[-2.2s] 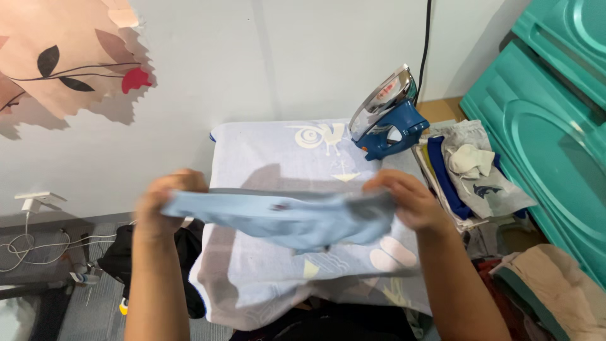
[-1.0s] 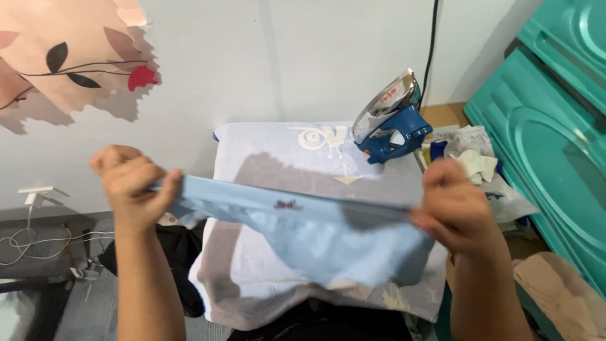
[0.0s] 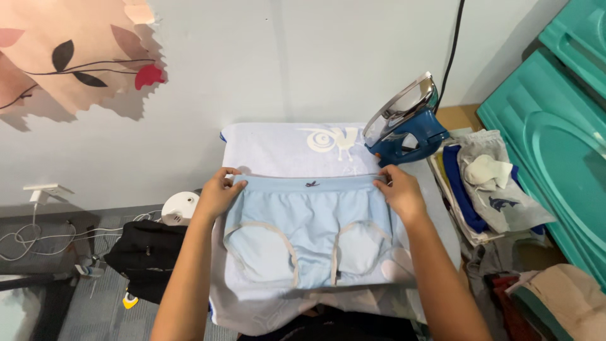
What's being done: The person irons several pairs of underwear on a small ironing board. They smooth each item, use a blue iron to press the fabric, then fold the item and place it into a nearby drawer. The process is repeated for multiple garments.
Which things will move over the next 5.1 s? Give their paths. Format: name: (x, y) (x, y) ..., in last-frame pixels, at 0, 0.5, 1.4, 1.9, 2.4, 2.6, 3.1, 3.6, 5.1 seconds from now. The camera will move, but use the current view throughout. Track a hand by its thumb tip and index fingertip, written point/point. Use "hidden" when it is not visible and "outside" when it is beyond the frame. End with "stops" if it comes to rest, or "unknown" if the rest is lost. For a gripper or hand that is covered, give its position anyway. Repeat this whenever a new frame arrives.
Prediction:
light blue underwear: (310, 227) (301, 190) (298, 197) stops
left hand: (245, 183)/(238, 176) (224, 139)/(210, 123) (294, 260)/(284, 260) (289, 247)/(291, 228) (325, 235)/(314, 206) (326, 234)/(319, 205) (332, 271)/(321, 234) (264, 202)/(257, 181) (214, 206)/(202, 187)
right hand: (374, 183)/(382, 173) (368, 142)/(371, 128) (324, 254)/(330, 253) (326, 231)/(323, 222) (347, 212)/(344, 196) (369, 198)/(376, 184) (319, 202)/(319, 183) (287, 187)/(284, 169) (343, 201)/(338, 194)

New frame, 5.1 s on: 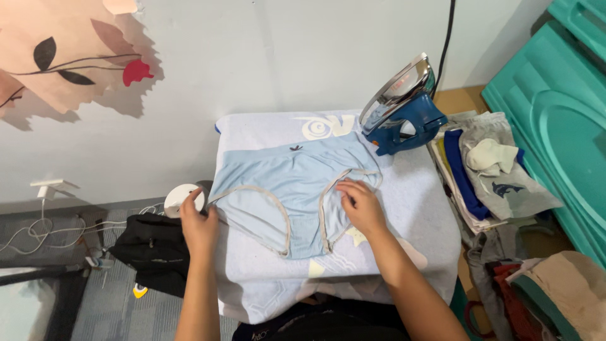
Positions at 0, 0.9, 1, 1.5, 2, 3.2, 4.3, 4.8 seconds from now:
blue iron: (403, 110) (383, 121) (360, 143) (327, 202) (330, 198) (361, 215) (350, 202) (327, 198)
left hand: (212, 205)/(198, 187) (284, 223)/(279, 201) (251, 217)/(254, 203) (232, 214)/(232, 202) (242, 215)/(238, 203) (287, 223)/(279, 226) (299, 257)/(292, 245) (323, 269)/(329, 260)
right hand: (343, 194)/(338, 188) (385, 125)/(406, 111) (360, 151)/(377, 122) (293, 212)/(316, 190) (296, 209)/(317, 184) (348, 233)/(355, 207) (317, 209)/(338, 185) (303, 217)/(313, 185)

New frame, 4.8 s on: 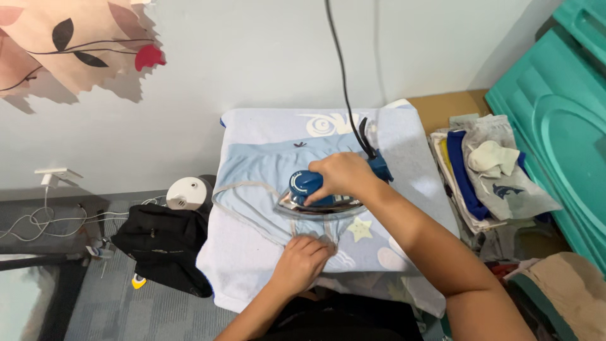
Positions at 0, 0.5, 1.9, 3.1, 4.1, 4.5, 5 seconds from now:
blue iron: (331, 189) (336, 197) (364, 219) (361, 185) (307, 171) (289, 174) (285, 167)
left hand: (326, 259)/(332, 250) (317, 277)/(325, 269) (300, 227)/(290, 232) (266, 213)/(259, 196) (227, 166)/(215, 164) (230, 164)/(224, 167) (223, 153)/(223, 156)
right hand: (308, 207)/(318, 177) (312, 219)/(320, 186) (357, 246)/(360, 217) (322, 185)/(345, 166) (271, 170)/(293, 151) (259, 182)/(279, 160) (248, 164)/(273, 146)

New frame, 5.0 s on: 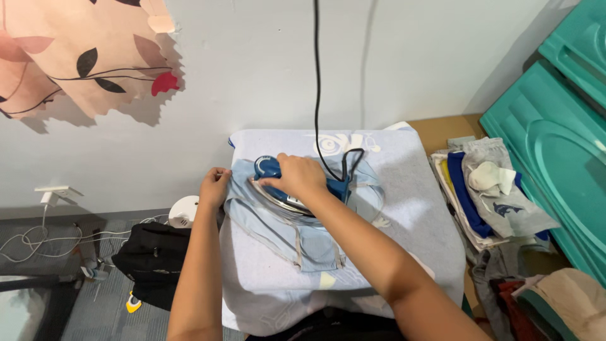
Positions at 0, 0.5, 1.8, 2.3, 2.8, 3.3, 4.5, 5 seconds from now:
blue iron: (295, 189) (301, 203) (267, 217) (295, 216) (365, 225) (406, 227) (395, 245) (425, 227)
left hand: (229, 170)/(229, 173) (221, 209)/(214, 198) (191, 219)/(187, 213) (223, 216)/(219, 209) (289, 215)/(277, 190) (296, 221)/(290, 196) (335, 286)/(335, 266) (330, 273)/(331, 265)
right hand: (259, 185)/(284, 168) (265, 200)/(292, 184) (226, 207)/(256, 195) (265, 211)/(285, 191) (340, 212)/(360, 193) (385, 207)/(410, 196) (378, 246)/(395, 222) (404, 209)/(429, 196)

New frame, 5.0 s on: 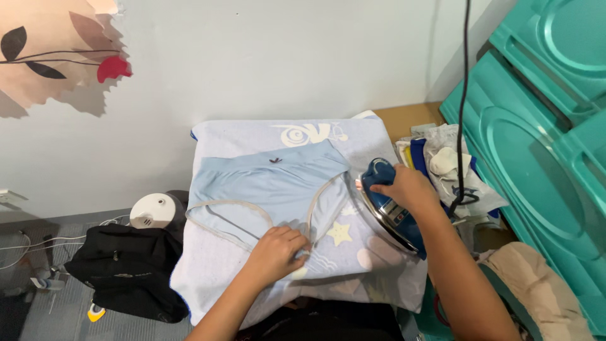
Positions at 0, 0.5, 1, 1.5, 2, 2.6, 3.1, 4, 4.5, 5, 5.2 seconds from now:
blue iron: (393, 207) (368, 228) (380, 211) (376, 230) (339, 199) (363, 194) (346, 196) (358, 188) (362, 187) (374, 139) (391, 113)
left hand: (304, 258)/(304, 250) (302, 235)/(295, 212) (320, 248)/(332, 234) (331, 254)/(378, 269) (333, 238)/(380, 248) (315, 206)/(355, 211) (291, 212)/(278, 185) (290, 212)/(277, 186) stops
right hand: (373, 191)/(396, 177) (349, 227)/(367, 204) (365, 201)/(383, 183) (369, 216)/(384, 197) (326, 183)/(348, 170) (355, 181)/(371, 163) (328, 189)/(343, 172) (340, 188)/(352, 169) (344, 190)/(357, 170) (370, 129)/(389, 117) (389, 116)/(408, 116)

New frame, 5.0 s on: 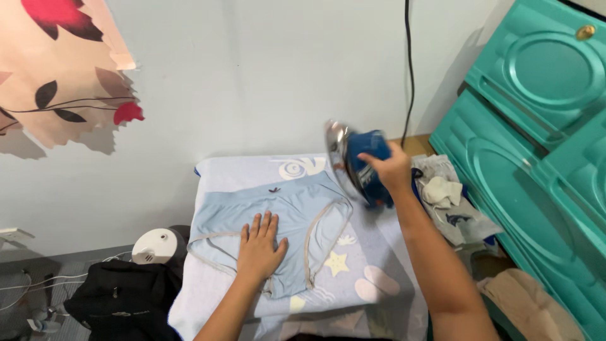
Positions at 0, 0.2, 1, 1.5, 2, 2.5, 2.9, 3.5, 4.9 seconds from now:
light blue underwear: (279, 230) (279, 230) (279, 230) (279, 230) (283, 230) (285, 245) (285, 245) (283, 236) (284, 252)
blue iron: (360, 166) (375, 142) (370, 153) stops
left hand: (284, 241)/(273, 215) (285, 242)/(274, 216) (290, 257)/(282, 228) (289, 304)/(290, 268) (286, 299)/(293, 284) (291, 319)/(290, 303) (211, 215)/(197, 207) (212, 183)/(209, 181) (210, 304)/(205, 296)
right hand: (360, 156)/(378, 144) (377, 143)/(395, 143) (369, 175)/(378, 169) (311, 297)/(302, 258) (315, 289)/(313, 287) (319, 322)/(308, 302) (332, 208)/(331, 201) (324, 187)/(321, 179) (355, 276)/(348, 271)

